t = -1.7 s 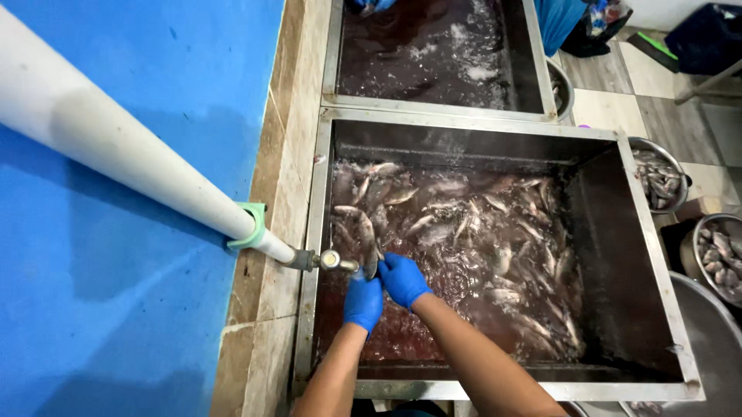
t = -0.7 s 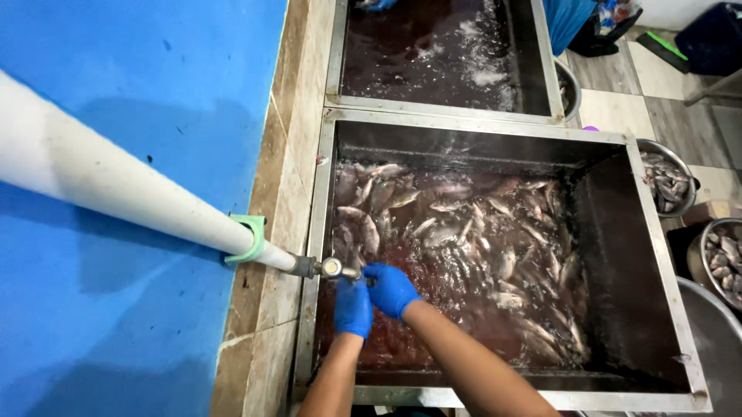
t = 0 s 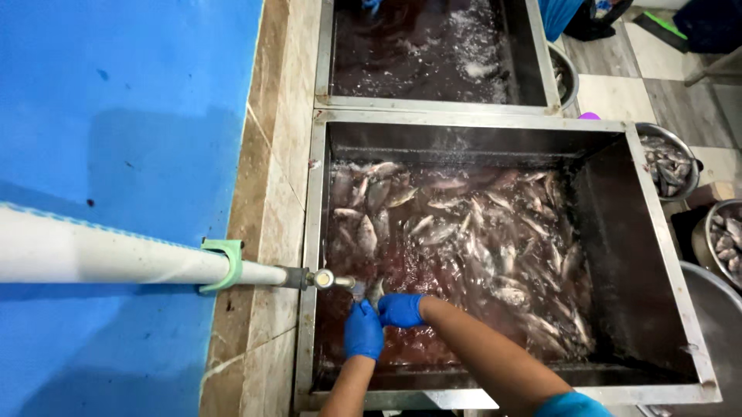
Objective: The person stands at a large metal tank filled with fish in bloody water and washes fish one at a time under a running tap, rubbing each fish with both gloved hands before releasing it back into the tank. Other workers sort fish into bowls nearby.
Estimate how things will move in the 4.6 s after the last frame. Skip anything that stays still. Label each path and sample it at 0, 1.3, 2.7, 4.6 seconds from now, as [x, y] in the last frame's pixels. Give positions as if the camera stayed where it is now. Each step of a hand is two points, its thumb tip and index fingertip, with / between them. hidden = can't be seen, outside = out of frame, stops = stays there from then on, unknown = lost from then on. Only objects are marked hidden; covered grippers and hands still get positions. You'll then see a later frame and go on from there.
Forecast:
small silver-gray fish: [374, 292] [398, 306] [356, 299] [674, 344]
left hand: [364, 301]/[365, 304] [393, 303]/[383, 306] [357, 295]/[364, 297] [391, 329]/[375, 320]
right hand: [378, 323]/[381, 322] [390, 323]/[394, 331] [354, 307]/[357, 298] [658, 362]/[661, 357]

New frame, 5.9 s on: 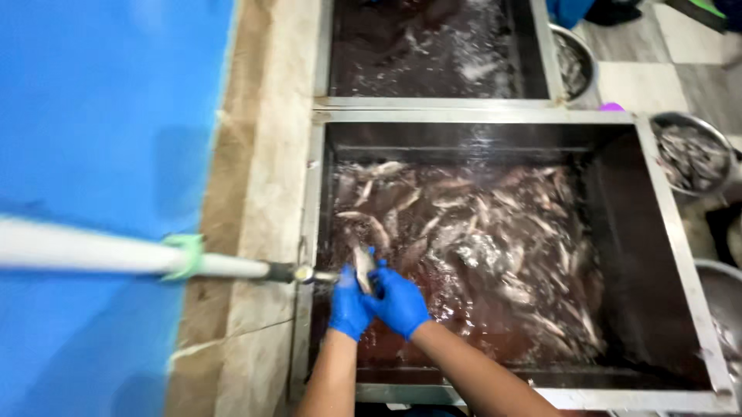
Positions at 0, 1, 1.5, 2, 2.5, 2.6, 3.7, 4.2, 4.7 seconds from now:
small silver-gray fish: [363, 269] [374, 275] [370, 262] [377, 267] [369, 263] [369, 266] [366, 284] [356, 273] [359, 275]
left hand: [349, 263]/[370, 255] [376, 275]/[382, 281] [378, 272]/[383, 277] [374, 270]/[386, 279] [363, 273]/[368, 277] [356, 275]/[366, 282] [349, 281]/[351, 283] [359, 280]/[360, 274] [356, 278]/[363, 285]
right hand: [364, 298]/[372, 276] [376, 282]/[378, 278] [374, 268]/[380, 269] [378, 276]/[386, 262] [368, 293]/[368, 288] [367, 296]/[367, 291] [368, 297]/[358, 301] [366, 287]/[369, 280] [360, 275]/[366, 277]

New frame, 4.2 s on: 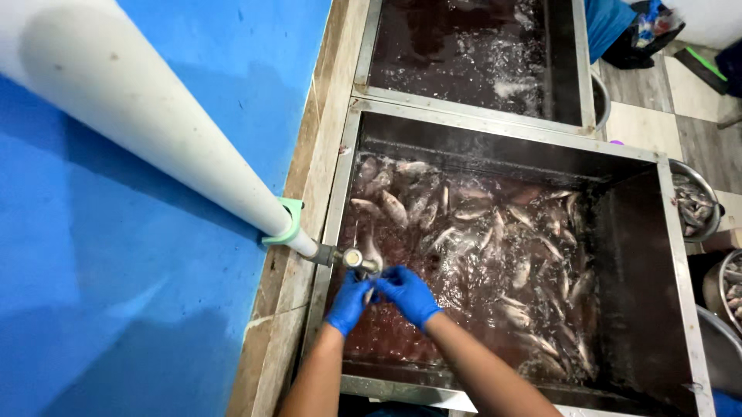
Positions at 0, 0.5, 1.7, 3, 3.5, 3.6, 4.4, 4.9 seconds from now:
small silver-gray fish: [371, 266] [374, 268] [389, 271] hidden hidden hidden hidden hidden
small silver-gray fish: hidden hidden hidden hidden [356, 281] [363, 267] [378, 269] [368, 270]
left hand: [373, 274]/[374, 268] [369, 271]/[374, 279] [383, 264]/[392, 258] [373, 263]/[366, 240] [370, 293]/[364, 286] [362, 289]/[357, 278] [377, 265]/[391, 267] [386, 280]/[398, 285]
right hand: [380, 281]/[382, 276] [377, 269]/[382, 272] [400, 266]/[395, 261] outside [475, 363]/[473, 352] [422, 311]/[422, 279] [384, 275]/[389, 274] [386, 301]/[396, 295]

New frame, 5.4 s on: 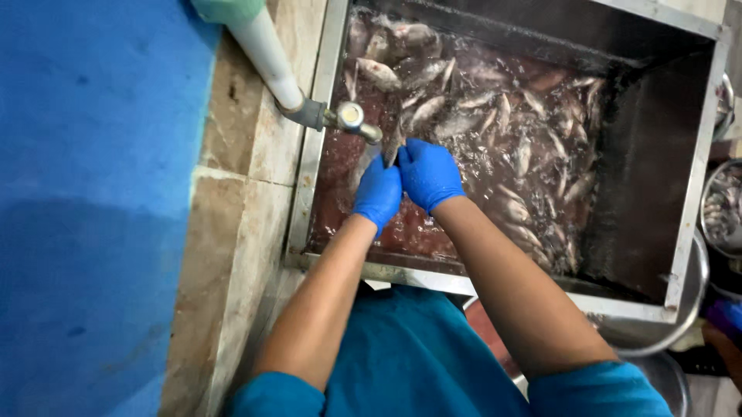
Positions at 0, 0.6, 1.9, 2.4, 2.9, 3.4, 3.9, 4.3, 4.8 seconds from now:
small silver-gray fish: [393, 146] [380, 155] [387, 156] [391, 145] [362, 160] [367, 148] [374, 154] [360, 151] [416, 134]
left hand: [394, 163]/[397, 161] [370, 152]/[368, 159] [371, 145]/[383, 159] [378, 146]/[368, 146] [369, 154]/[370, 156] [367, 148]/[371, 154] [378, 159]/[381, 165] [365, 150]/[373, 160] [374, 151]/[372, 153]
right hand: [400, 150]/[407, 157] [380, 159]/[382, 145] [381, 174]/[369, 172] [384, 167]/[375, 164] [385, 143]/[387, 135] [373, 149]/[381, 144] [380, 174]/[381, 162] [368, 151]/[378, 154] [418, 134]/[416, 134]

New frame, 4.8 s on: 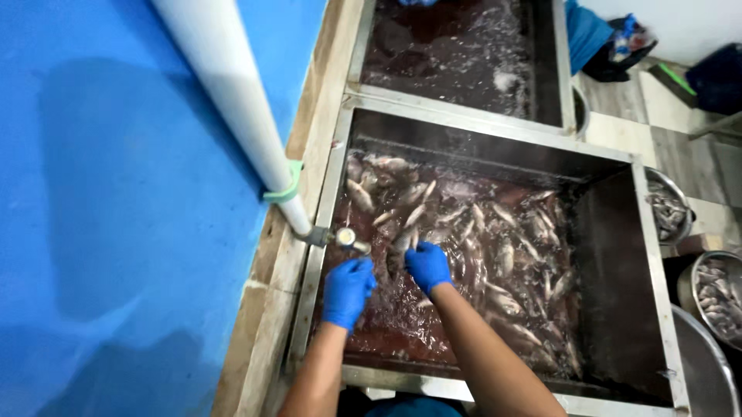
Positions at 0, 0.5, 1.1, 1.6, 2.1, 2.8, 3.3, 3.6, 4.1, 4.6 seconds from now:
small silver-gray fish: [402, 247] [373, 265] [369, 260] [487, 248] [658, 392] hidden hidden hidden hidden hidden
small silver-gray fish: hidden hidden hidden hidden [403, 310] [425, 290] [404, 265] [376, 237] [359, 251] [377, 245]
left hand: [367, 263]/[365, 264] [375, 273]/[383, 283] [363, 256]/[373, 258] [477, 266]/[490, 236] [412, 329]/[405, 306] [439, 305]/[430, 302] [408, 284]/[406, 258] [372, 257]/[363, 231] [369, 255]/[371, 251] [380, 266]/[384, 255]
right hand: [404, 247]/[402, 247] [378, 270]/[381, 270] [377, 253]/[377, 253] [497, 268]/[496, 261] [638, 401]/[636, 400] outside [428, 296]/[428, 285] [378, 254]/[376, 252] [367, 265]/[368, 260] [383, 254]/[385, 257]

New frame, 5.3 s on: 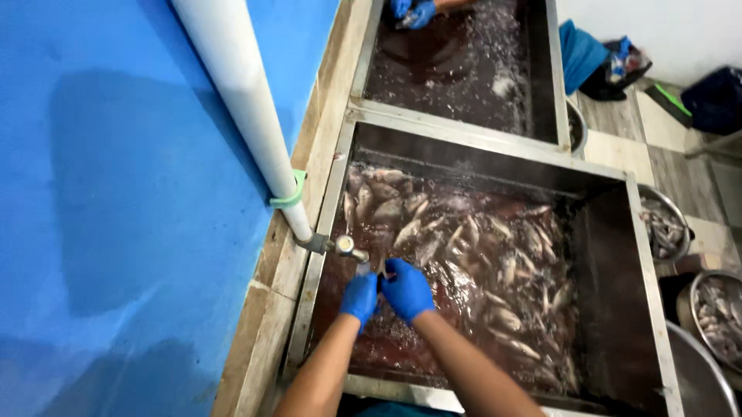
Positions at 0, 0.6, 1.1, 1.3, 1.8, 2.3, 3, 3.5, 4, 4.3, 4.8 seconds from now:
small silver-gray fish: [381, 273] [366, 256] [374, 264] [375, 263] [383, 251] [376, 270] [347, 262] [359, 271] [372, 275] stops
left hand: [373, 274]/[376, 288] [350, 261]/[362, 268] [360, 268]/[371, 279] [362, 263]/[375, 274] [371, 269]/[366, 272] [368, 269]/[363, 265] [355, 261]/[344, 268] [367, 270]/[373, 272] [363, 271]/[370, 263] [362, 266]/[368, 262] [364, 264]/[369, 264]
right hand: [379, 279]/[381, 269] [364, 279]/[361, 277] [371, 293]/[364, 292] [372, 288]/[366, 290] [371, 280]/[365, 282] [400, 259]/[393, 255] [365, 268]/[368, 262] [371, 275]/[367, 267] [383, 259]/[380, 252] [385, 259]/[383, 254] [385, 257]/[384, 256]

